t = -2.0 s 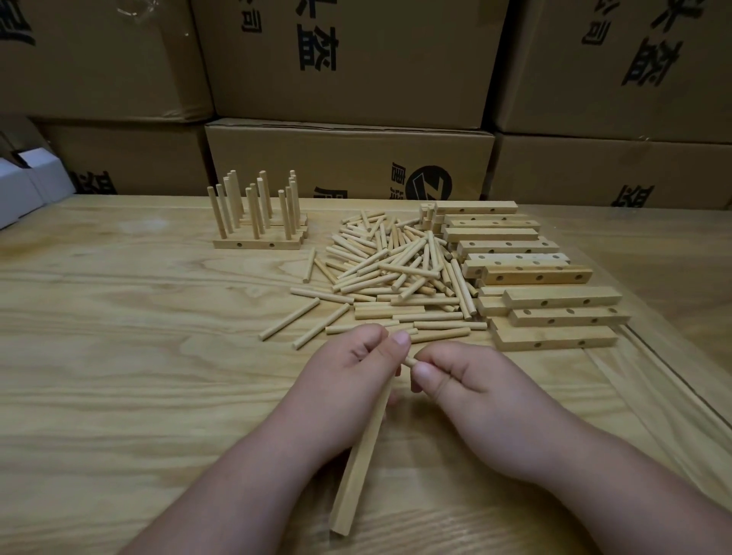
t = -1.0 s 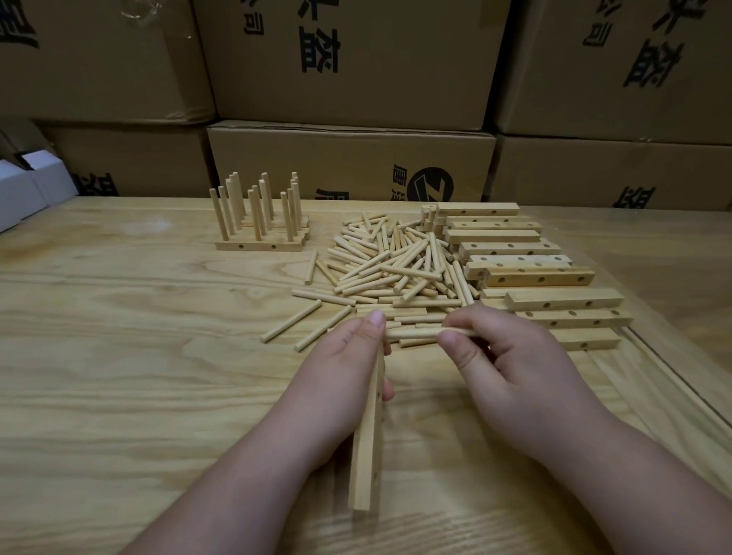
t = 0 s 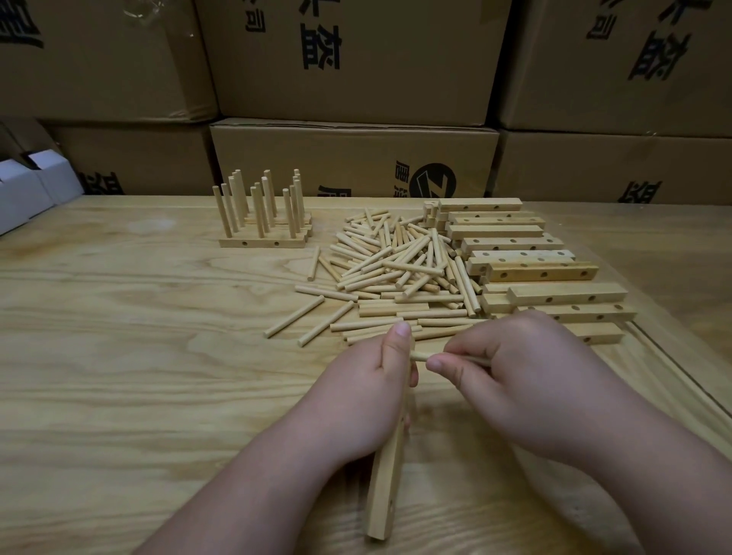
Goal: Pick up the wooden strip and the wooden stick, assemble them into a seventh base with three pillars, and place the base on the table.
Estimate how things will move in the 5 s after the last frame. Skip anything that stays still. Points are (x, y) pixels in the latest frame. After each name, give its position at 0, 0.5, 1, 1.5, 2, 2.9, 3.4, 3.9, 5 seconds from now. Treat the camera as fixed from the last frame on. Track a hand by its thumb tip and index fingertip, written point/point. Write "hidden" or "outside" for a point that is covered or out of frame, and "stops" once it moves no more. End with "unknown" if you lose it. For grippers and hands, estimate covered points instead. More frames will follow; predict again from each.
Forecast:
wooden strip with three holes: (391, 444) (390, 442) (390, 445) (406, 323) (348, 324) (372, 342) (379, 341) (383, 347) (357, 354)
round wooden stick: (451, 359) (449, 362) (453, 365) (469, 317) (376, 242) (439, 288) (439, 290) (450, 301) (416, 292)
round wooden stick: (441, 333) (441, 333) (441, 333) (441, 333) (435, 347) (422, 347) (426, 362) (417, 351) (402, 351)
left hand: (404, 316)/(412, 380) (402, 316)/(411, 378) (406, 317)/(411, 383) (399, 311)/(414, 341) (336, 297)/(376, 314) (375, 311)/(391, 339) (372, 302)/(398, 342) (385, 306)/(398, 344) (362, 299)/(392, 322)
right hand: (432, 357)/(454, 384) (434, 360)/(434, 376) (435, 364)/(432, 378) (444, 313)/(451, 314) (443, 346)/(435, 339) (419, 351)/(409, 349) (413, 361)/(427, 389) (422, 349)/(420, 367) (381, 352)/(367, 346)

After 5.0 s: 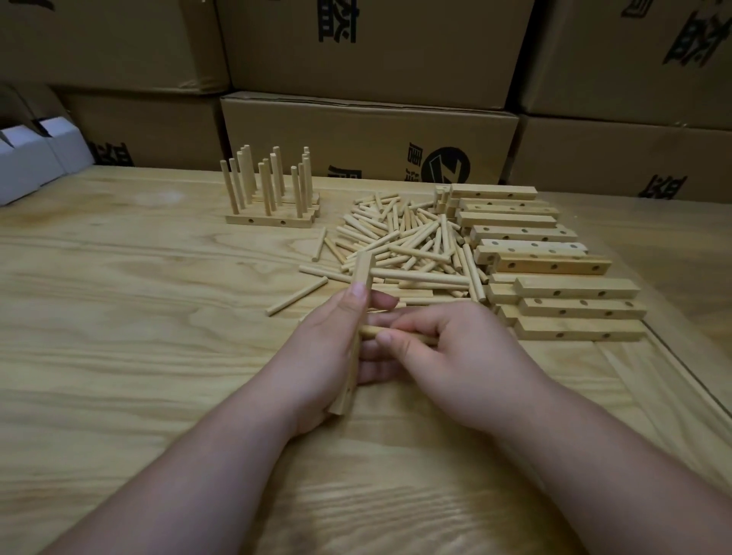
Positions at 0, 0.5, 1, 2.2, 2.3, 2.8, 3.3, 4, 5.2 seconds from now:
wooden strip with three holes: (356, 336) (364, 336) (356, 337) (361, 337) (359, 333) (363, 344) (362, 343) (363, 340) (323, 320)
round wooden stick: (420, 277) (425, 286) (416, 259) (427, 281) (418, 271) (433, 289) (429, 287) (430, 286) (340, 229)
round wooden stick: (400, 335) (410, 344) (401, 339) (379, 337) (373, 332) (381, 343) (379, 342) (378, 340) (353, 280)
left hand: (364, 281)/(394, 306) (379, 290)/(396, 315) (352, 280)/(398, 315) (364, 285)/(388, 323) (358, 281)/(383, 320) (372, 289)/(393, 329) (373, 286)/(390, 328) (368, 285)/(388, 327) (318, 288)/(336, 297)
right hand: (380, 335)/(367, 329) (392, 344)/(373, 345) (384, 342)/(370, 344) (392, 339)/(386, 359) (382, 336)/(372, 356) (394, 343)/(381, 363) (395, 344)/(386, 368) (386, 337)/(375, 359) (453, 305)/(447, 304)

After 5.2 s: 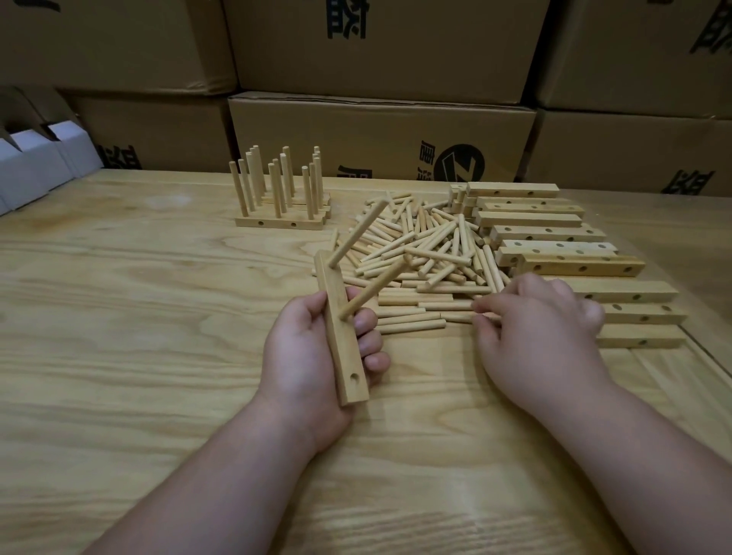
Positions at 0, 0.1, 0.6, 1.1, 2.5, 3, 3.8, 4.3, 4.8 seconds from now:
wooden strip with three holes: (341, 328) (343, 328) (339, 311) (346, 312) (366, 313) (353, 316) (360, 310) (359, 309) (340, 306)
round wooden stick: (358, 232) (360, 234) (372, 225) (388, 231) (432, 250) (405, 247) (421, 243) (419, 243) (373, 225)
round wooden stick: (374, 287) (373, 287) (391, 281) (403, 290) (429, 320) (409, 303) (420, 312) (418, 313) (391, 283)
round wooden stick: (476, 317) (472, 317) (425, 320) (408, 375) (386, 382) (397, 367) (403, 376) (404, 378) (404, 343)
left hand: (334, 294)/(354, 304) (336, 295)/(356, 304) (326, 271)/(362, 273) (334, 272)/(374, 276) (361, 276)/(394, 287) (346, 269)/(387, 279) (349, 268)/(391, 278) (348, 270)/(388, 282) (320, 266)/(355, 266)
right hand: (477, 311)/(469, 310) (476, 311)/(468, 314) (431, 329)/(426, 321) (394, 377)/(385, 371) (385, 383)/(364, 384) (392, 372)/(371, 357) (391, 385)/(377, 383) (385, 384)/(381, 388) (388, 356)/(403, 303)

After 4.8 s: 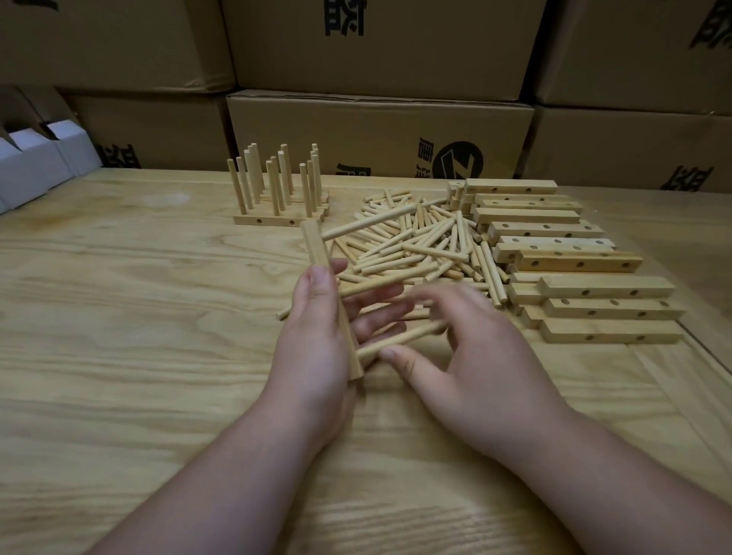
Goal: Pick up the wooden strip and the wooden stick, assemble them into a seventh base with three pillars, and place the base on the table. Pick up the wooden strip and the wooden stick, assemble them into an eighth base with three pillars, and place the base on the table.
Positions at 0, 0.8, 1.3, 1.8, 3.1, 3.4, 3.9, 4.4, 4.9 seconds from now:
wooden strip with three holes: (336, 302) (365, 300) (300, 208) hidden hidden hidden hidden (271, 225) (271, 225)
round wooden stick: (369, 221) (349, 219) (259, 152) hidden hidden hidden hidden (230, 190) (230, 190)
round wooden stick: (388, 279) (395, 256) (306, 162) hidden hidden hidden hidden (268, 191) (268, 191)
round wooden stick: (400, 339) (437, 292) (349, 171) hidden hidden hidden hidden (302, 194) (302, 194)
left hand: (316, 261)/(352, 262) (313, 261)/(334, 252) (352, 273)/(391, 282) unknown
right hand: (384, 351)/(399, 299) (382, 334)/(377, 337) (310, 195)/(315, 207) unknown

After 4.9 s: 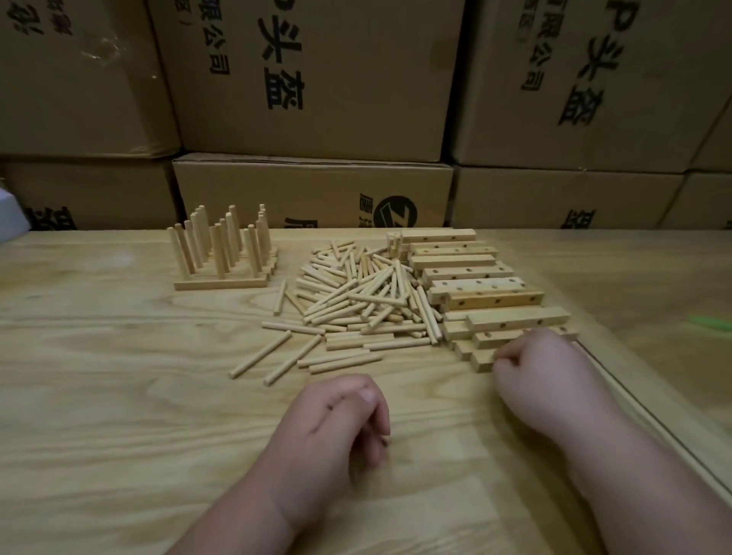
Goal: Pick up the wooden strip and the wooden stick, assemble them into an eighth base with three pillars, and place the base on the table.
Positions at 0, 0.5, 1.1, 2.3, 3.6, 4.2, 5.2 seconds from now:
wooden strip with three holes: (515, 356) (392, 372) (386, 393) (371, 369) (332, 427) (335, 428) (303, 375)
round wooden stick: (380, 417) (391, 411) (397, 370) (408, 333) (404, 360) (403, 360) (328, 287)
left hand: (377, 398)/(391, 432) (362, 406)/(394, 385) (379, 394)/(373, 357) (336, 342)/(318, 362) (332, 338)/(361, 365) (344, 343)/(363, 352) (290, 328)/(334, 329)
right hand: (505, 364)/(488, 374) (403, 385)/(381, 363) (403, 371)/(396, 367) (418, 337)/(405, 351) (405, 368)/(398, 364) (389, 368)/(386, 356) (414, 335)/(401, 307)

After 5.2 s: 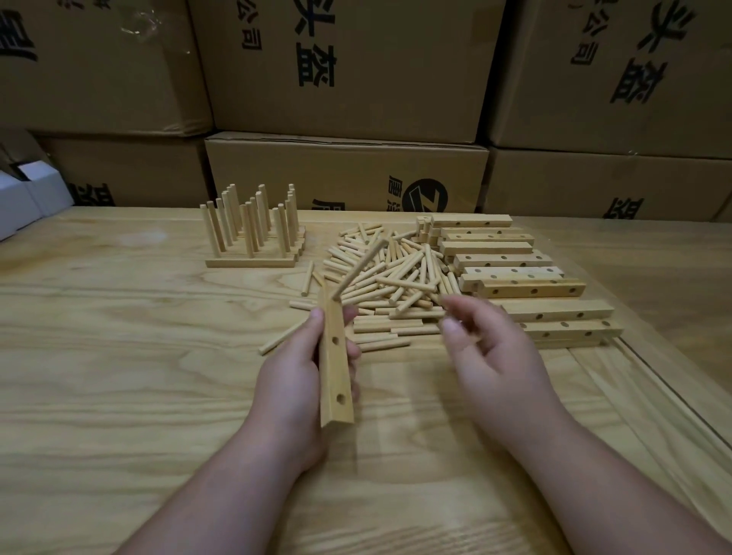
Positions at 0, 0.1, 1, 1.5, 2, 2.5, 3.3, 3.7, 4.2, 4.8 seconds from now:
wooden strip with three holes: (335, 355) (330, 352) (330, 351) (338, 352) (349, 359) (351, 363) (353, 368) (357, 337) (329, 329) (338, 326)
round wooden stick: (358, 269) (348, 265) (351, 265) (377, 272) (400, 292) (401, 297) (397, 296) (412, 275) (349, 253) (379, 262)
round wooden stick: (381, 346) (381, 346) (386, 372) (386, 338) (394, 348) (395, 352) (391, 354) (404, 330) (373, 286) (389, 311)
round wooden stick: (372, 338) (372, 338) (402, 365) (430, 334) (431, 342) (434, 341) (427, 341) (447, 326) (390, 363) (393, 372)
left hand: (321, 308)/(364, 311) (316, 306)/(359, 307) (315, 305)/(358, 306) (321, 299)/(359, 298) (347, 305)/(374, 303) (353, 308)/(379, 311) (344, 312)/(373, 311) (350, 316)/(386, 334) (314, 311)/(355, 317) (330, 306)/(364, 321)
right hand: (449, 321)/(435, 292) (408, 352)/(394, 307) (393, 368)/(409, 375) (421, 346)/(403, 328) (416, 355)/(406, 345) (415, 351)/(416, 362) (413, 352)/(409, 364) (427, 329)/(419, 301) (392, 374)/(390, 372) (392, 380)/(387, 376)

